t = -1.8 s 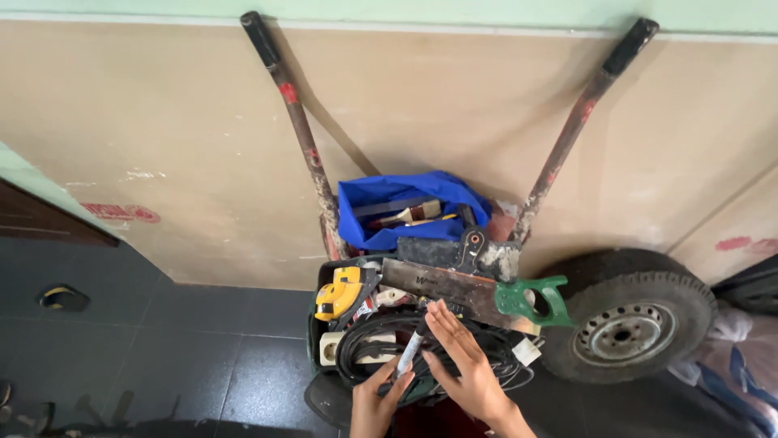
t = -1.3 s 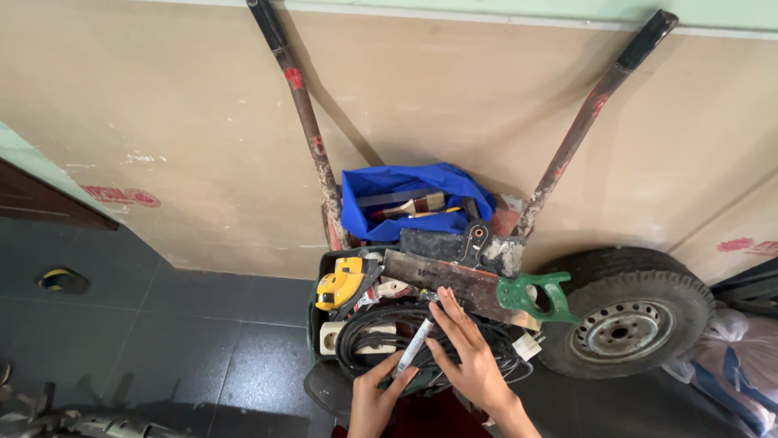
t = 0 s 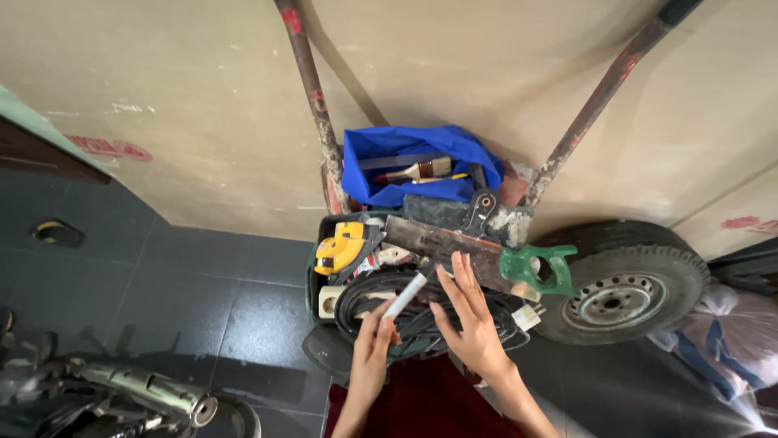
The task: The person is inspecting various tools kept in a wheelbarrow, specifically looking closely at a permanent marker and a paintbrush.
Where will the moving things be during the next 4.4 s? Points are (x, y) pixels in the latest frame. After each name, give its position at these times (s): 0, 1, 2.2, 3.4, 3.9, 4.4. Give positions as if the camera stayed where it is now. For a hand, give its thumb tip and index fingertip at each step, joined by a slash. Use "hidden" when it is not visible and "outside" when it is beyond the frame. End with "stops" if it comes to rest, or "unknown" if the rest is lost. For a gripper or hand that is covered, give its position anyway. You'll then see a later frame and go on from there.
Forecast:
white permanent marker with black cap: (407, 294) (413, 298) (395, 298) (411, 308) (411, 315) (403, 334)
left hand: (388, 321)/(394, 301) (404, 338)/(400, 306) (365, 326)/(386, 311) (383, 333)/(394, 314) (381, 335)/(384, 316) (378, 333)/(391, 331)
right hand: (433, 308)/(438, 270) (423, 310)/(430, 272) (408, 318)/(406, 285) (420, 336)/(405, 320) (410, 340)/(394, 323) (409, 337)/(396, 328)

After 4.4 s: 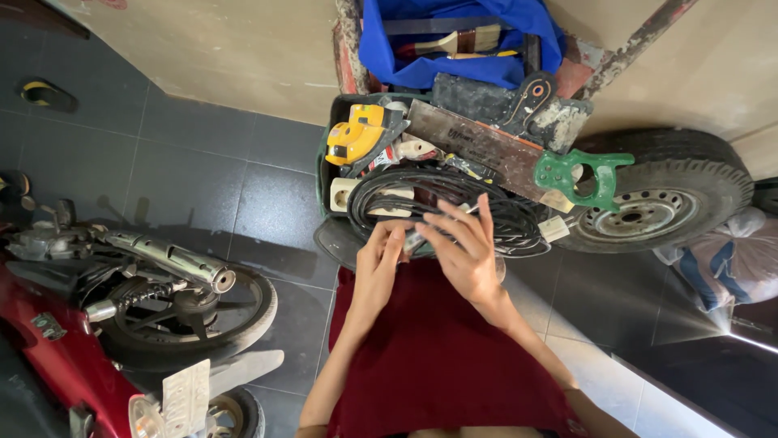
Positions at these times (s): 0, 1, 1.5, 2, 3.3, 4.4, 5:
white permanent marker with black cap: (425, 234) (408, 221) (416, 214) (422, 209) (406, 203) (430, 211) (428, 215)
left hand: (399, 230)/(411, 229) (414, 240)/(411, 220) (423, 242)/(428, 217) (415, 231)/(420, 204) (419, 242)/(418, 211) stops
right hand: (432, 237)/(419, 228) (424, 245)/(414, 226) (426, 242)/(429, 228) (417, 255)/(435, 250) (425, 259)/(423, 225) (429, 254)/(438, 210) (438, 247)/(460, 195)

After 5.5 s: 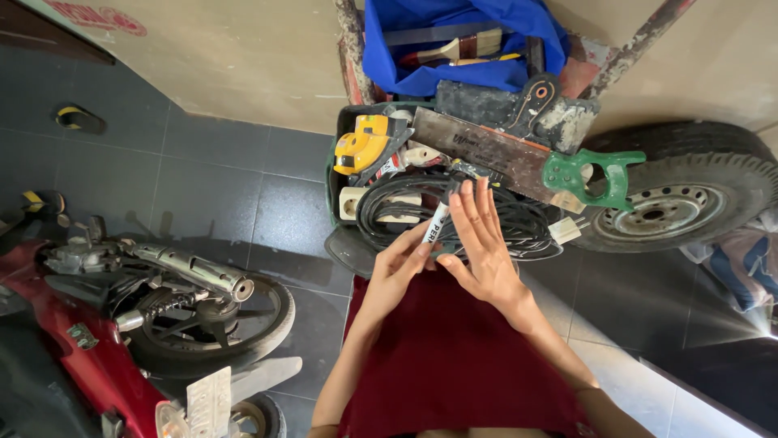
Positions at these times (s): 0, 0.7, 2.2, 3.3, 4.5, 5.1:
white permanent marker with black cap: (439, 219) (428, 222) (414, 204) (420, 209) (428, 228) (433, 216)
left hand: (426, 248)/(433, 222) (417, 243)/(426, 229) (404, 236)/(419, 224) (399, 235)/(419, 226) (430, 237)/(427, 224) (434, 225)/(435, 216)
right hand: (437, 256)/(455, 196) (443, 246)/(469, 186) (431, 195)/(431, 151) (442, 218)/(441, 177) (432, 216)/(430, 208) (443, 199)/(442, 184)

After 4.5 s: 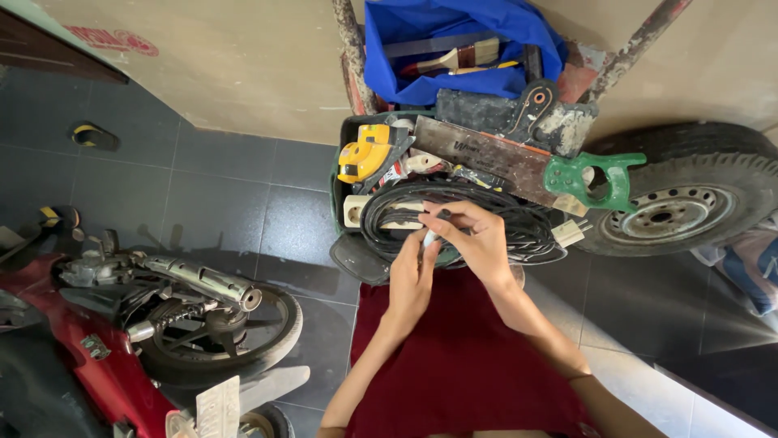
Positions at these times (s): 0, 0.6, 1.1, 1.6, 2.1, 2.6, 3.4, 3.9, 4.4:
white permanent marker with black cap: (433, 234) (437, 222) (454, 228) (464, 217) (435, 211) (435, 214) (440, 206) (435, 235) (430, 232)
left hand: (435, 242)/(431, 230) (438, 231)/(439, 221) (447, 238)/(462, 243) (433, 240)/(444, 243) (413, 234)/(425, 220) (407, 233)/(418, 254) (410, 229)/(432, 217) (424, 238)/(423, 213) (426, 243)/(425, 225)
right hand: (436, 222)/(435, 214) (447, 205)/(445, 190) (460, 208)/(450, 205) (483, 198)/(490, 178) (454, 246)/(442, 214) (430, 250)/(417, 214) (446, 246)/(429, 216) (455, 240)/(435, 219) (446, 243)/(436, 212)

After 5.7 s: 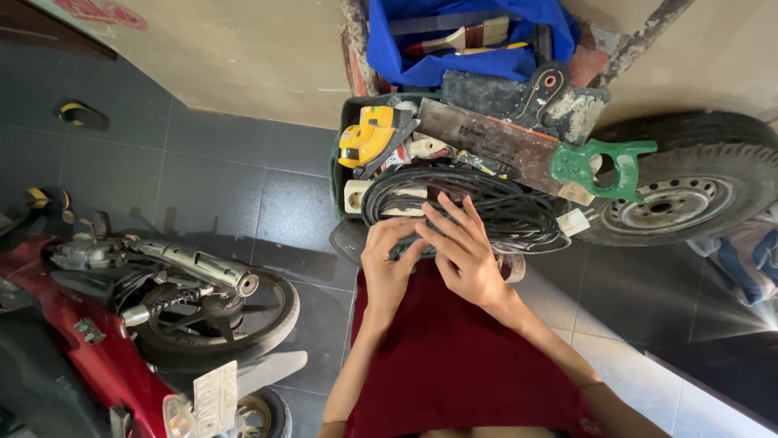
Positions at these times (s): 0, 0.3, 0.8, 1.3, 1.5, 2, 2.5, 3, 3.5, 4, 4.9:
white permanent marker with black cap: (422, 234) (428, 238) (432, 230) (433, 224) (435, 224) (429, 219) (429, 224) (425, 226) (402, 230) (396, 212) (389, 207)
left hand: (423, 240)/(416, 224) (430, 247)/(428, 233) (434, 245)/(430, 214) (434, 235)/(428, 218) (434, 239)/(431, 219) (432, 233)/(427, 216) (428, 239)/(426, 216) (429, 232)/(426, 211) (396, 220)/(406, 207) (395, 215)/(398, 197) (389, 213)/(388, 197)
right hand: (441, 244)/(420, 224) (426, 255)/(429, 224) (436, 241)/(441, 224) (444, 234)/(451, 202) (435, 241)/(439, 207) (434, 240)/(438, 203) (429, 240)/(433, 203) (419, 253)/(425, 205) (424, 252)/(431, 205) (426, 264)/(436, 210) (437, 245)/(441, 206)

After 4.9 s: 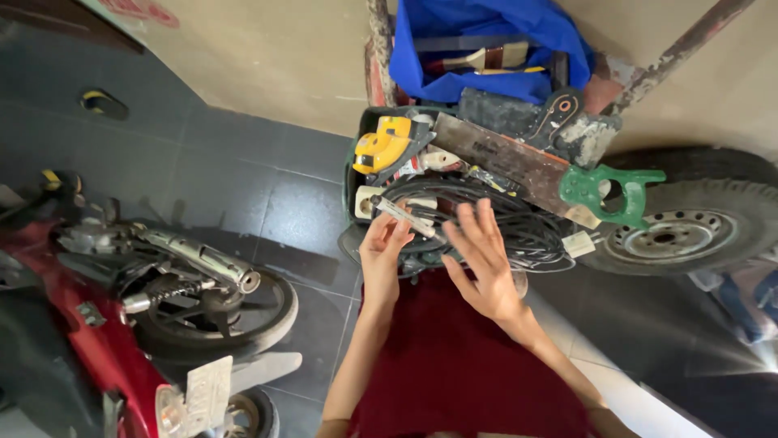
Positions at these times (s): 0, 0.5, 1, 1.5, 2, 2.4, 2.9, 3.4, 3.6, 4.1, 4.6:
white permanent marker with black cap: (404, 217) (425, 222) (427, 216) (425, 219) (417, 222) (414, 218) (423, 200) (434, 228) (448, 236) (487, 205) (484, 181)
left hand: (403, 223)/(403, 208) (404, 225)/(417, 211) (390, 222)/(402, 208) (400, 225)/(409, 210) (405, 230)/(404, 207) (408, 219)/(395, 191) (424, 211)/(401, 163) (433, 235)/(437, 208) (441, 240)/(441, 224) (456, 235)/(435, 195) (457, 236)/(438, 196)
right hand: (449, 257)/(456, 219) (468, 244)/(453, 227) (456, 250)/(456, 224) (450, 251)/(436, 226) (454, 240)/(448, 222) (446, 250)/(447, 224) (458, 238)/(460, 209) (452, 251)/(443, 232) (447, 265)/(456, 233) (498, 221)/(505, 205) (493, 192)/(503, 179)

